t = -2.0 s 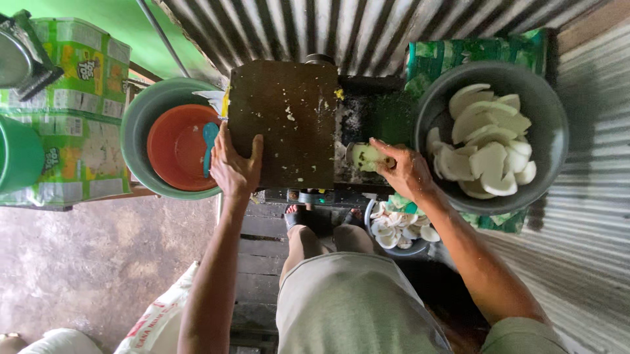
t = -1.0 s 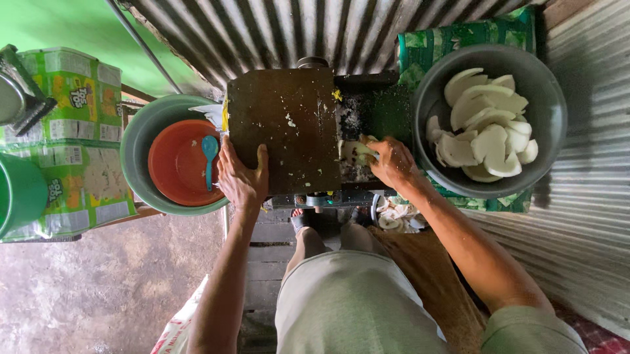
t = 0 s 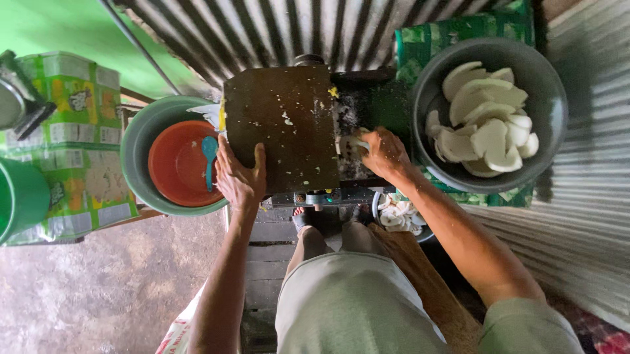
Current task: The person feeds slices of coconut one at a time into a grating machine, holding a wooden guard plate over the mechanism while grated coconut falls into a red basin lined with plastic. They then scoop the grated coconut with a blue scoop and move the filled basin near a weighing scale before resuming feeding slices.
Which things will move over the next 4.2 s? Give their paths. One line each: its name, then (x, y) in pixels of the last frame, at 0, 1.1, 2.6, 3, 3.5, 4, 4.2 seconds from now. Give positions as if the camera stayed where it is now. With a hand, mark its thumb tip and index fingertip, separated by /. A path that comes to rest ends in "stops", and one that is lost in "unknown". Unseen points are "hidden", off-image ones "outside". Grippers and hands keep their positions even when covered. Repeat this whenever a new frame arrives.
white coconut slice: hidden (376, 149) (356, 135) (359, 131) (350, 133) (367, 134) (382, 133)
left hand: (261, 145)/(218, 134) (262, 144)/(220, 133) (270, 147)/(228, 135) (271, 149)/(223, 137) (265, 150)/(222, 137) (280, 161)/(233, 137) (292, 164)/(239, 136)
right hand: (356, 149)/(358, 135) (385, 150)/(372, 134) (368, 137)/(360, 129) (372, 138)/(369, 124) (369, 131)/(371, 136) (382, 134)/(374, 129) (397, 132)/(392, 128)

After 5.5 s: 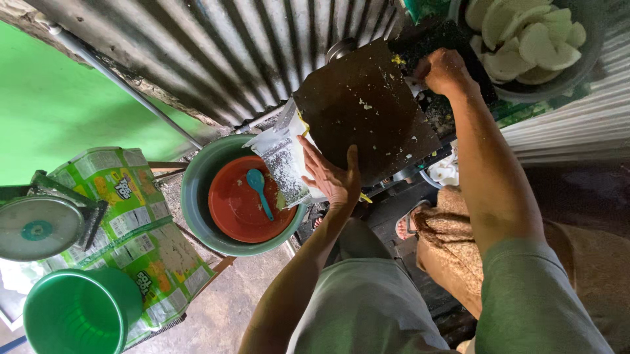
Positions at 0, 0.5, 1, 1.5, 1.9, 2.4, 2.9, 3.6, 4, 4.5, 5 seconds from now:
white coconut slice: (413, 85) (412, 83) (415, 84) (415, 85) (416, 84) (416, 86) (415, 86) (402, 91) (394, 95) stops
small white coconut piece: hidden hidden hidden hidden hidden hidden hidden hidden (501, 58) (521, 73) (386, 91)
left hand: (356, 145)/(298, 138) (356, 145)/(297, 138) (358, 142)/(300, 135) (358, 144)/(301, 134) (359, 144)/(302, 134) (357, 144)/(301, 136) (356, 147)/(300, 136) (345, 144)/(290, 136) (321, 150)/(264, 146) (305, 152)/(259, 147) (308, 144)/(261, 142)
right hand: (430, 75)/(413, 74) (430, 72)/(409, 74) (431, 71)/(413, 73) (423, 75)/(410, 73) (415, 77)/(411, 77) (416, 80)/(409, 74) (429, 72)/(410, 76) (398, 70)/(394, 69) (497, 60)/(497, 48) (515, 71)/(516, 50) (396, 92)/(381, 92)

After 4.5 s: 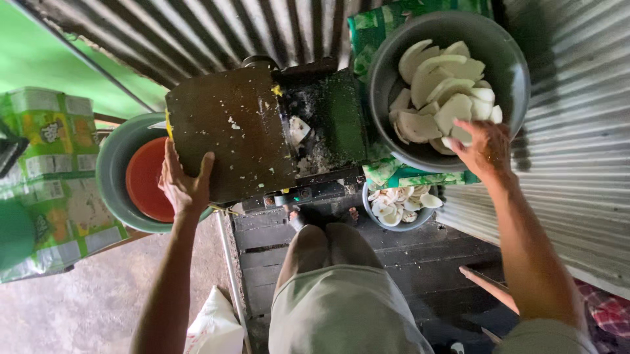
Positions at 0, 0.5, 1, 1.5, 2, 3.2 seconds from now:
small white coconut piece: (452, 144) (321, 121) (320, 123) (306, 130) (304, 131) hidden
left hand: (210, 157)/(167, 139) (220, 149)/(174, 135) (224, 155)/(179, 138) (220, 156)/(173, 138) (217, 155)/(167, 137) (211, 156)/(162, 138)
right hand: (448, 140)/(453, 120) (331, 125)/(317, 120) (322, 120)/(320, 125) (319, 121)/(322, 128) (313, 120)/(315, 126) (379, 107)/(375, 96)

